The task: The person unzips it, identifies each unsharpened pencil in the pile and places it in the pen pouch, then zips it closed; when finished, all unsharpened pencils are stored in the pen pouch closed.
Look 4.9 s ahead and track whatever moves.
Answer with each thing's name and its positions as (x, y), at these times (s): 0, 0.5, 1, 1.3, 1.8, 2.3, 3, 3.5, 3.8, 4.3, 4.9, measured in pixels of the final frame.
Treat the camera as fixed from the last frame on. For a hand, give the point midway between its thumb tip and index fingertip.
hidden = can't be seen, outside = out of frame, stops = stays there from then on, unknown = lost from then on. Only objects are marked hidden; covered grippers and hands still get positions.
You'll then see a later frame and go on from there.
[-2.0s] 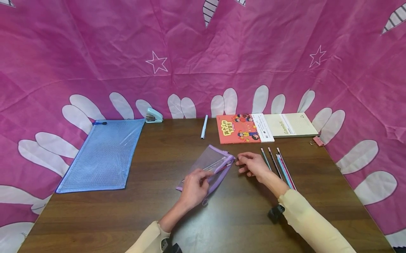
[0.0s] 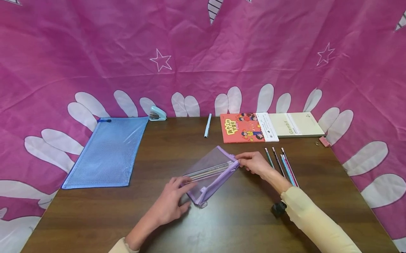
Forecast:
purple mesh pen pouch: (210, 174) (211, 174) (213, 169) (215, 168) (217, 169) (218, 168) (217, 167) (218, 165) stops
left hand: (193, 193) (196, 195) (191, 185) (188, 182) (186, 179) (185, 176) (185, 172) (187, 170) stops
right hand: (236, 160) (236, 160) (239, 160) (242, 162) (245, 164) (248, 161) (248, 161) (249, 156) (248, 153) (197, 174) (186, 172)

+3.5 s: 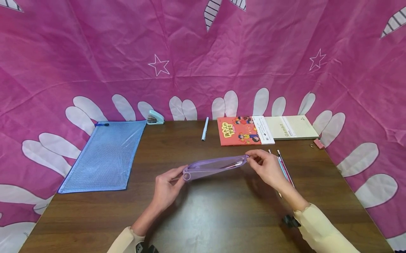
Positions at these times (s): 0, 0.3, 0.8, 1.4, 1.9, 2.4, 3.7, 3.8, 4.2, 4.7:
purple mesh pen pouch: (215, 167) (214, 166) (216, 166) (217, 166) (217, 166) (219, 169) (220, 174) (219, 173) (218, 173) (216, 172)
right hand: (246, 158) (245, 154) (195, 175) (184, 174) (186, 167) (189, 166) (201, 164) (203, 163) (211, 161) (226, 159)

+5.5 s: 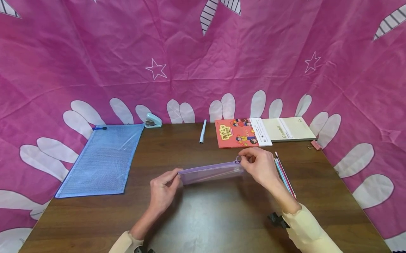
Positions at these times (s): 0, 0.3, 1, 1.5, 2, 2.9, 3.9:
left hand: (178, 174) (178, 173) (177, 173) (179, 170) (179, 172) (179, 176) (183, 186)
right hand: (241, 157) (242, 155) (250, 152) (252, 153) (249, 164) (249, 174) (245, 178)

